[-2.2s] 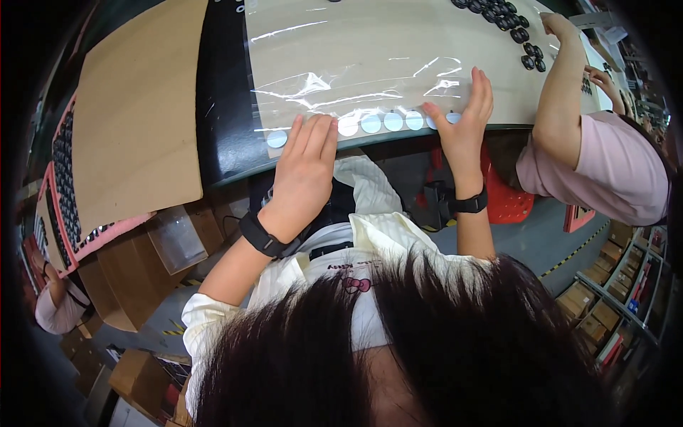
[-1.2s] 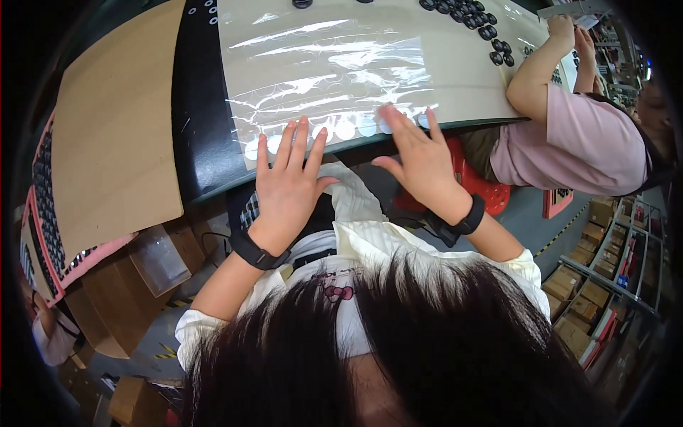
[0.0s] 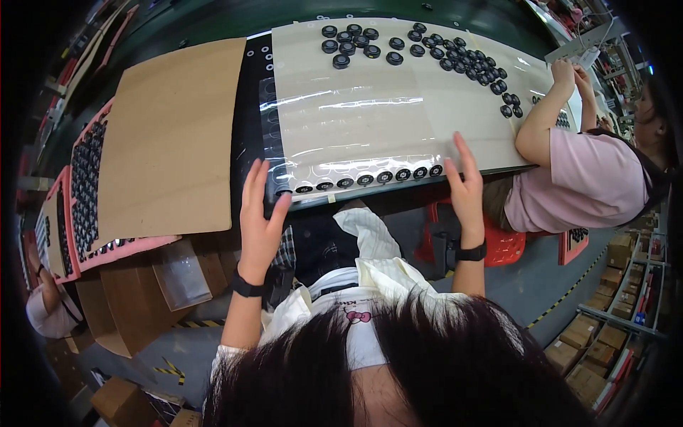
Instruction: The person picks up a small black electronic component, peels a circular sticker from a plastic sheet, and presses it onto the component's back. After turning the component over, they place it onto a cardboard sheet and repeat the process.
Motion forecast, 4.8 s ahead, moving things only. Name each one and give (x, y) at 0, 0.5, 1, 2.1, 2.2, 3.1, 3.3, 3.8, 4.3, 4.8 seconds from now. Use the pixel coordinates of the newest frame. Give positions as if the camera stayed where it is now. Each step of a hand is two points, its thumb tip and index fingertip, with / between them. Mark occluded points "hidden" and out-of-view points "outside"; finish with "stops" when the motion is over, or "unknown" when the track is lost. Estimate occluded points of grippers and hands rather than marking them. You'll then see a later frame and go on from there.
round black component: (340, 61) (340, 61) (340, 61) (349, 47) (344, 48) (370, 86) (372, 81) (368, 85) (293, 56) (300, 63)
round black logo sticker: (403, 174) (400, 158) (400, 158) (427, 131) (421, 124) (382, 74) (367, 92) (359, 97) hidden hidden
round black logo sticker: (385, 177) (380, 160) (376, 164) (452, 75) (445, 67) hidden hidden hidden (419, 108) (420, 111)
round black logo sticker: (324, 186) (319, 171) stops
round black logo sticker: (304, 190) hidden hidden (298, 174) stops
round black logo sticker: (284, 193) hidden hidden (281, 172) stops
round black logo sticker: (345, 183) (339, 167) stops
round black logo sticker: (365, 179) (358, 164) stops
left hand: (288, 196)/(265, 163) (326, 141)/(324, 109) (354, 136)/(366, 99) (349, 70)/(339, 50) (344, 72)/(333, 55) (361, 121)/(349, 80) (358, 122)/(343, 81) (350, 125)/(335, 84) (317, 31)/(314, 44) (330, 56)/(323, 42)
right hand: (449, 161)/(456, 136) (416, 141)/(414, 127) (379, 155)/(382, 149) (434, 143)/(451, 87) (428, 137)/(446, 82) (383, 105)/(414, 2) (376, 90)/(382, 23) (392, 87)/(414, 36) (426, 125)/(434, 114) (428, 116)/(435, 115)

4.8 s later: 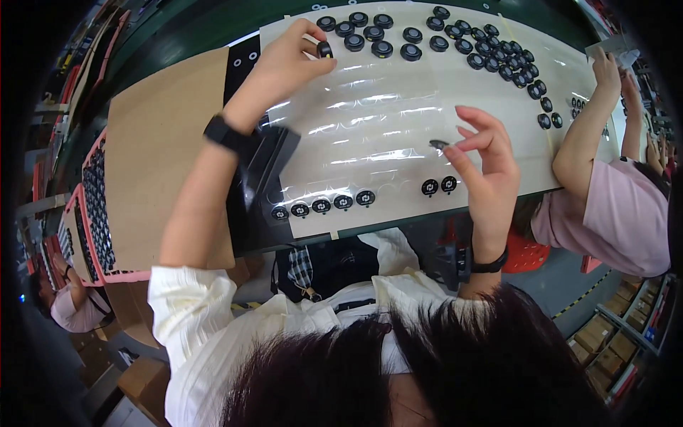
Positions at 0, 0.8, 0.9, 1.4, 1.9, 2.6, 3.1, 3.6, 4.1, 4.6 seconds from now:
brown cardboard sheet: (162, 171) (162, 171) (162, 171) (162, 171) (162, 171) (188, 170) (213, 156) (221, 155) stops
round black component: (284, 88) (286, 184) (286, 184) (283, 183) hidden hidden hidden hidden hidden hidden
round black component: (324, 50) (340, 149) (340, 152) (334, 150) (280, 208) (85, 193) hidden hidden hidden hidden
round black logo sticker: (439, 144) (345, 161) (343, 156) (335, 155) (283, 208) hidden hidden hidden hidden hidden
left hand: (329, 61)/(320, 41) (349, 177)/(309, 136) (347, 177)/(308, 137) (342, 175)/(306, 132) (271, 217)/(263, 179) (85, 199)/(84, 188) (113, 140)/(112, 136) (92, 146)/(101, 145) (102, 138)/(103, 137) (110, 154)/(110, 137)
right hand: (449, 147)/(458, 148) (361, 144)/(351, 118) (353, 131)/(366, 139) (338, 141)/(350, 139) (296, 155)/(314, 64) (253, 127)/(258, 131) (302, 136)/(308, 117) (354, 127)/(358, 82) (406, 133)/(409, 99) (412, 133)/(412, 103)

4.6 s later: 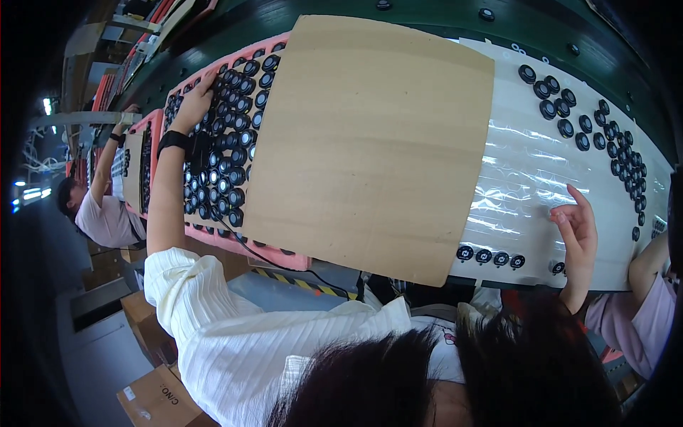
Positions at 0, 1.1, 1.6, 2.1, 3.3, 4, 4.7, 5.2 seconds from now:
brown cardboard sheet: (368, 147) (356, 146) (189, 136) (215, 159) (217, 144) stops
round black component: (547, 109) (547, 109) (547, 109) (547, 109) (547, 109) (547, 109) (537, 101) (595, 204)
round black logo sticker: (483, 256) (483, 256) (483, 256) (483, 256) (483, 256) (479, 253) (556, 271) (607, 251)
round black logo sticker: (465, 253) (465, 253) (465, 253) (465, 253) (464, 254) (483, 211) (605, 237) (666, 219)
left hand: (211, 91)/(215, 73) (264, 165)/(262, 157) (184, 196)/(166, 185) (223, 227)/(204, 211) (460, 201)/(452, 177) (462, 201)/(454, 179) (529, 103)/(543, 98) (577, 204)/(584, 175)
right hand: (561, 216)/(567, 187) (516, 193)/(497, 158) (570, 216)/(556, 163) (566, 225)/(559, 180) (468, 236)/(472, 229) (483, 243)/(483, 216) (556, 278)/(591, 239) (607, 260)/(641, 196)

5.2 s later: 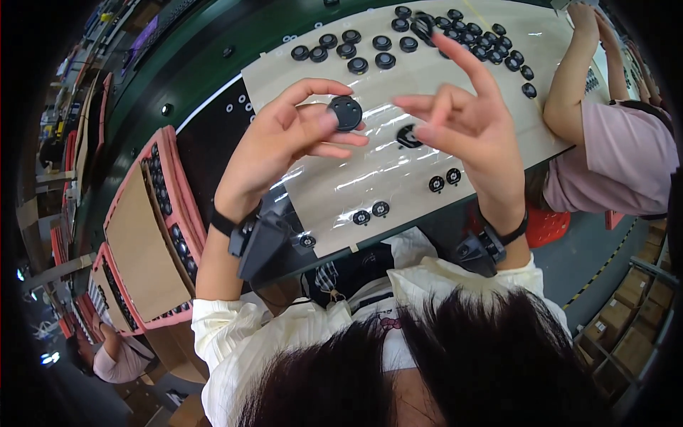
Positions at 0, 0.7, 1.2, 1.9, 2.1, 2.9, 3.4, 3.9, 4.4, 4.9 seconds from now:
round black component: (344, 113) (325, 171) (344, 182) hidden hidden (293, 217) (288, 232) (281, 245) (285, 238) (151, 264)
round black component: (357, 65) (357, 65) (357, 65) (360, 63) (357, 67) (329, 174) (323, 192) (308, 193) (303, 185) (176, 220)
round black logo sticker: (410, 136) (332, 169) (347, 180) hidden hidden hidden hidden hidden hidden hidden
round black logo sticker: (424, 28) hidden hidden (435, 155) (434, 152) (337, 192) (327, 199) (311, 201) (305, 194) hidden
left hand: (339, 128)/(346, 96) (332, 186)/(330, 119) (338, 198)/(343, 146) (373, 68)/(352, 52) (366, 76)/(352, 61) (351, 194)/(309, 147) (358, 201)/(298, 166) (350, 202)/(279, 168) (336, 196)/(276, 160) (187, 227)/(173, 205)
right hand: (420, 143)/(430, 48) (339, 157)/(332, 52) (368, 147)/(383, 61) (446, 167)/(449, 160) (443, 162)/(448, 154) (348, 177)/(338, 155) (329, 182)/(353, 187) (320, 193)/(318, 163) (325, 189)/(328, 141) (380, 183)/(424, 84)

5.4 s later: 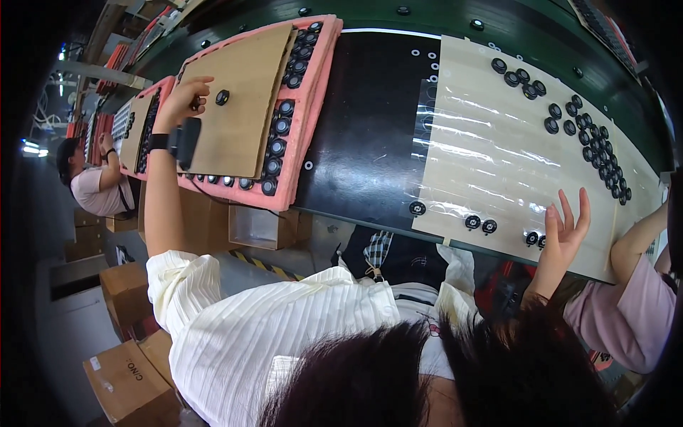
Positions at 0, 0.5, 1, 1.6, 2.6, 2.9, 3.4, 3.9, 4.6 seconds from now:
round black component: (196, 104) (205, 106) (215, 108) stops
round black component: (552, 125) (552, 125) (552, 125) (552, 125) (552, 125) (548, 125) (568, 167) (588, 183) (560, 192)
round black logo sticker: (417, 208) (417, 208) (417, 204) (471, 162) (592, 200) (600, 210) hidden hidden hidden
round black logo sticker: (473, 222) (473, 222) (466, 221) (460, 220) (539, 236) (546, 246) (557, 181) (555, 176) (527, 188)
left hand: (209, 87)/(215, 83) (210, 88)/(207, 89) (408, 145)/(404, 122) (443, 163)/(444, 133) (521, 138)/(536, 127) (541, 134)/(547, 126) (544, 182)/(559, 144) (542, 181)/(558, 140) (516, 186)/(548, 162)
right hand: (552, 209)/(580, 190) (486, 201)/(487, 189) (422, 198)/(427, 195) (468, 217)/(471, 174) (547, 243)/(582, 210) (554, 250)/(593, 219) (587, 180)/(599, 140) (576, 196)/(626, 141) (554, 179)/(596, 142)

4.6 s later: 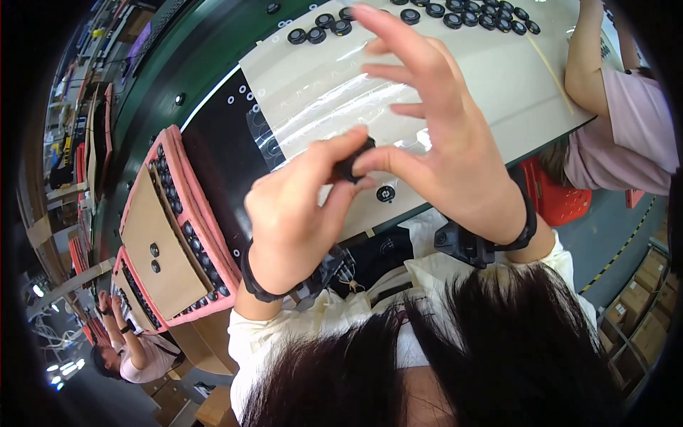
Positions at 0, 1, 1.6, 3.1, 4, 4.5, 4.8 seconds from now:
round black component: (354, 158) (267, 83) (258, 195) hidden hidden hidden (161, 280)
round black component: (297, 36) (295, 54) (315, 166) (182, 201) (160, 268) (164, 265) (168, 262)
round black logo sticker: hidden (439, 114) (323, 159) hidden hidden hidden hidden
left hand: (346, 168)/(340, 121) (292, 43)/(303, 43) (332, 181)/(313, 105) (197, 198)/(189, 169) (162, 264)/(160, 252) (163, 253)/(159, 236) (320, 176)/(322, 138)
right hand: (374, 123)/(383, 26) (449, 116)/(459, 112) (325, 164)/(314, 135) (422, 141)/(457, 62) (427, 140)/(434, 94) (402, 178)/(402, 170) (392, 180)/(395, 172)

